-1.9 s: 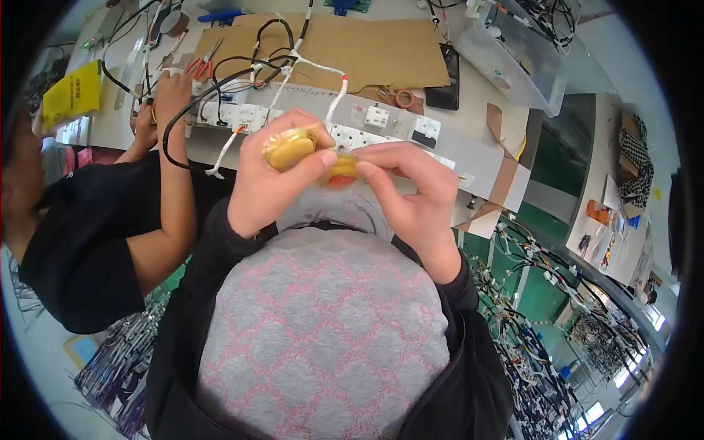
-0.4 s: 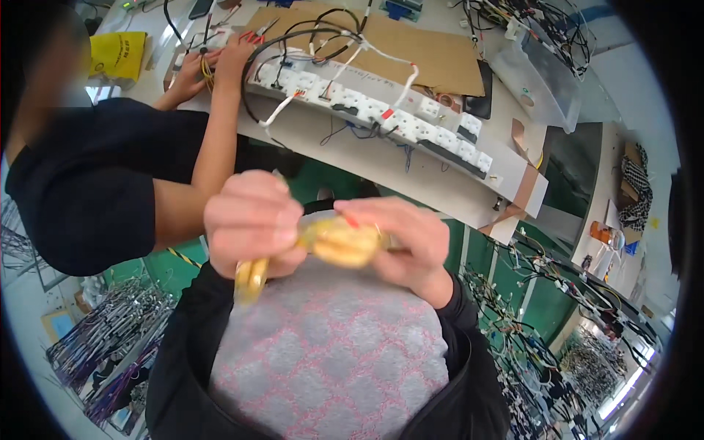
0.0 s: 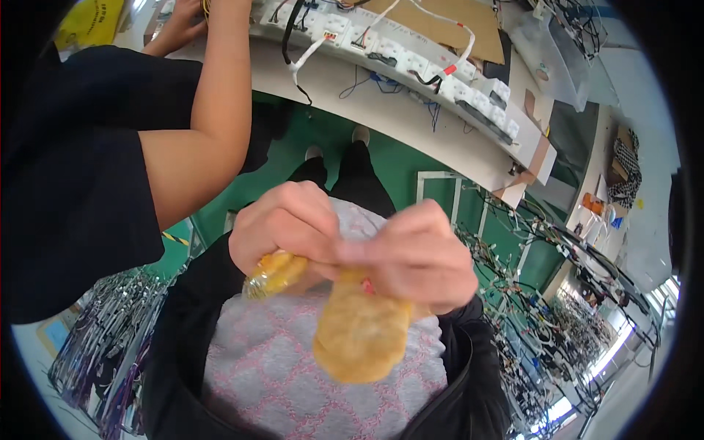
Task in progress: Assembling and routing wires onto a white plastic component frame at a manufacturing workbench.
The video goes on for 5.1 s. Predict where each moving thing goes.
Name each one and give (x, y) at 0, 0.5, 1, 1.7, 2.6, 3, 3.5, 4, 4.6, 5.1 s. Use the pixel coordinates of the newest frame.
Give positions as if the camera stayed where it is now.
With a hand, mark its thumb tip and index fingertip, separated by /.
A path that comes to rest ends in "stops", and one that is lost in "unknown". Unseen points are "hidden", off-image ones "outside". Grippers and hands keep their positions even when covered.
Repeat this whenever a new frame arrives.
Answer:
cream sandwich cake in opened yellow-red wrapper: (362, 324) (416, 433) (578, 287) (568, 156) (555, 177) (546, 156) (546, 151) (548, 145) stops
yellow cake in sealed wrapper: (275, 273) (311, 141) (487, 140) (556, 73) (516, 40) stops
black wire harness with white branches and red tape: (363, 9) (363, 9) outside outside outside outside outside outside outside outside
left hand: (346, 262)/(324, 243) (323, 137)/(324, 128) (428, 116)/(429, 109) (541, 79)/(522, 59) (475, 46)/(471, 42) (453, 64)/(445, 56) (446, 68)/(436, 61) (443, 72)/(432, 67) (449, 66)/(441, 60) (449, 78)/(449, 73)
right hand: (348, 280)/(348, 258) (420, 413)/(423, 420) (577, 285)/(580, 278) (577, 167)/(553, 140) (560, 190)/(544, 157) (555, 173)/(531, 136) (557, 166)/(533, 133) (560, 159)/(535, 127) stops

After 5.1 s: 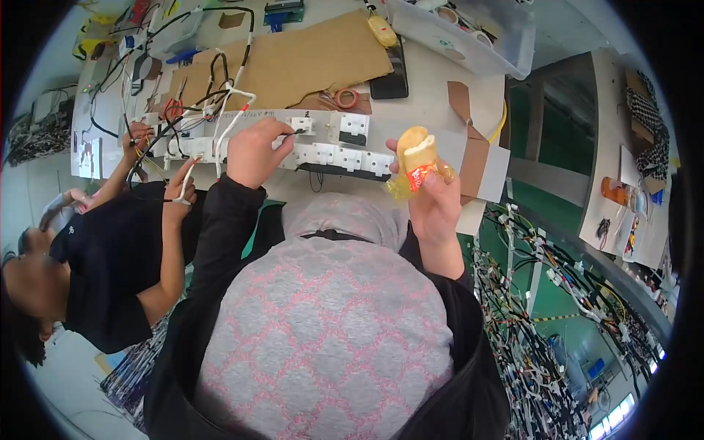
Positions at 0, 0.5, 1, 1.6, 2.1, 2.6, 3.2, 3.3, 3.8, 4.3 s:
cream sandwich cake in opened yellow-red wrapper: (418, 157) (418, 157) (421, 157) (424, 158) (415, 305) (410, 396) (410, 398) (416, 399) (416, 405) (413, 426)
left hand: (290, 137)/(288, 132) (291, 133)/(288, 129) (293, 130)/(288, 123) (291, 135)/(288, 128) (291, 134)/(291, 126) (294, 126)/(287, 127) (291, 118)/(278, 120) (289, 121)/(277, 122) (297, 142)/(290, 137) (283, 123)/(278, 119)
right hand: (427, 174)/(405, 139) (428, 174)/(405, 138) (431, 175)/(408, 138) (434, 175)/(411, 140) (416, 268)/(415, 241) (439, 416)/(432, 431) (466, 419)/(462, 434) (477, 414)/(471, 428) (476, 432)/outside outside

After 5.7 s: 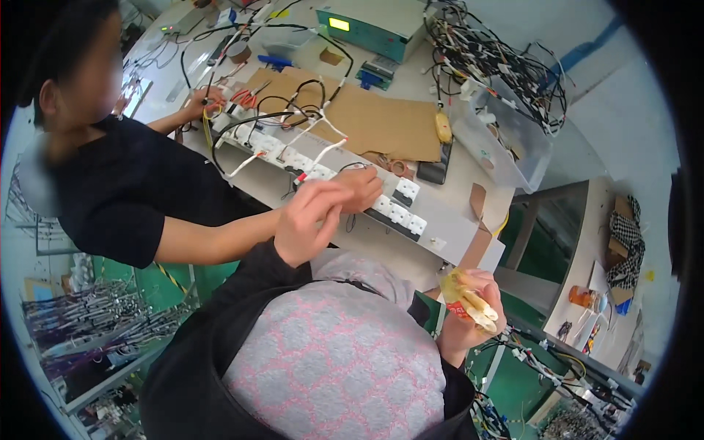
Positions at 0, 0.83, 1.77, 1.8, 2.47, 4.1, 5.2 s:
cream sandwich cake in opened yellow-red wrapper: (469, 301) (434, 269) (473, 258) (474, 255) (483, 245) (421, 266) (185, 438)
black wire harness with white branches and red tape: (322, 113) (322, 113) (322, 113) (322, 113) (324, 118) (324, 120) (225, 125)
left hand: (336, 202)/(345, 186) (281, 243)/(288, 238) (367, 194)/(363, 188) (369, 195)/(364, 189) (214, 141)/(221, 152) (258, 161)/(262, 153) (214, 215)/(212, 193)
right hand: (468, 318)/(485, 280) (417, 268)/(436, 243) (462, 266)/(477, 240) (464, 264)/(479, 239) (468, 260)/(481, 231) (420, 272)/(424, 258) outside

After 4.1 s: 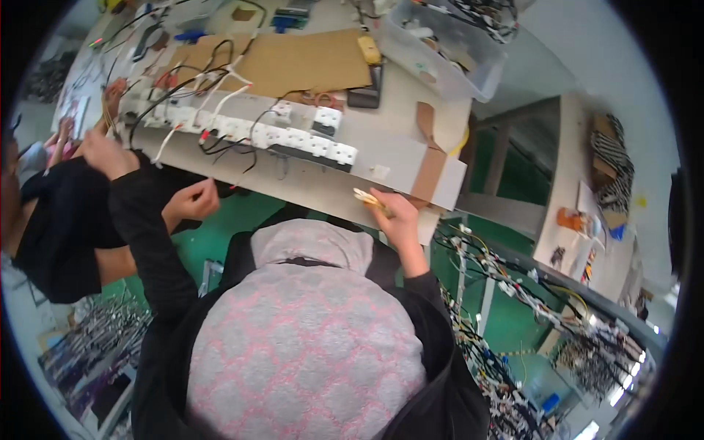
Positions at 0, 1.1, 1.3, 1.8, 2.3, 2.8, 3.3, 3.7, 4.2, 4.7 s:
cream sandwich cake in opened yellow-red wrapper: (371, 200) (144, 427) (136, 425) (159, 408) (242, 147) (282, 157) (283, 118) (287, 261) (301, 258) (196, 295)
black wire harness with white branches and red tape: (229, 71) (116, 119) (142, 114) (140, 195) (149, 102) (134, 107) (125, 118) (131, 102) (98, 206) (145, 296)
left hand: (174, 132)/(176, 124) (139, 199)/(137, 179) (216, 159)/(207, 136) (170, 162)/(170, 174) (169, 115)/(157, 106) (136, 105)/(142, 109) (121, 119)/(122, 119) (142, 88)/(123, 90) (108, 193)/(122, 202) (200, 308)/(206, 297)
right hand: (370, 207)/(372, 191) outside outside/(144, 437) (159, 405)/(155, 399) (246, 156)/(250, 147) (280, 156)/(282, 153) (287, 118)/(289, 121) (299, 244)/(279, 217) (306, 273)/(310, 260) (202, 291)/(184, 278)

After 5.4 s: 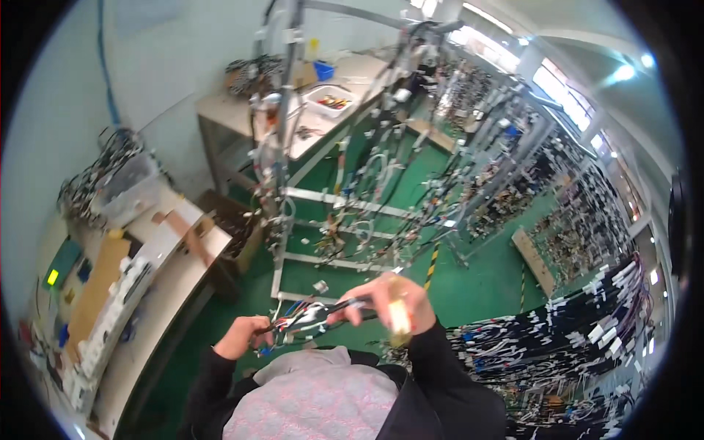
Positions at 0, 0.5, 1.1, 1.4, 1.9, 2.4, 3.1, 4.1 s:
cream sandwich cake in opened yellow-red wrapper: (399, 319) (487, 264) (392, 256) (383, 253) (267, 195) (176, 213) (116, 204) (125, 332)
black wire harness with white branches and red tape: (313, 313) (243, 57) (211, 46) (207, 51) hidden hidden hidden hidden
left hand: (263, 324)/(267, 329) outside outside outside (233, 162)/(231, 150) (172, 257)/(166, 253) (209, 264)/(204, 247) (138, 383)/(139, 384)
right hand: (401, 316)/(375, 328) (492, 264)/(478, 263) (400, 240)/(380, 247) (388, 250)/(365, 253) (278, 207)/(268, 200) (174, 223)/(170, 212) (123, 182)/(117, 184) (127, 329)/(127, 332)

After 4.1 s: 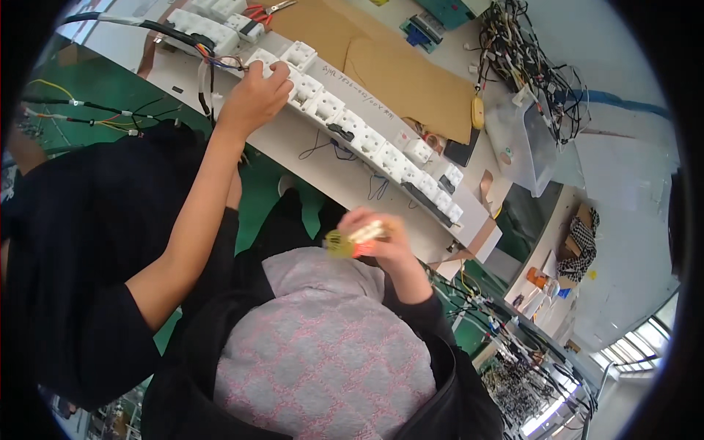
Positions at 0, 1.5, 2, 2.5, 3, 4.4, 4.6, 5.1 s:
cream sandwich cake in opened yellow-red wrapper: (357, 238) (329, 208) (354, 183) (291, 186) (283, 183) (305, 152) (304, 153) (312, 146)
black wire harness with multicolored wires and white connectors: (198, 46) (297, 102) (284, 81) (281, 81) (277, 89) (240, 66) stops
left hand: (250, 142)/(249, 141) (332, 156)/(347, 146) (301, 120)/(311, 105) (264, 110)/(261, 101) (263, 109)/(261, 97) (295, 67)/(278, 60) (294, 69)/(278, 59) (278, 84)/(281, 70)
right hand: (368, 260)/(356, 237) (350, 221)/(324, 183) (379, 191)/(345, 163) (305, 198)/(295, 178) (296, 196)/(290, 175) (318, 170)/(315, 147) (315, 169)/(311, 149) (320, 163)/(317, 140)

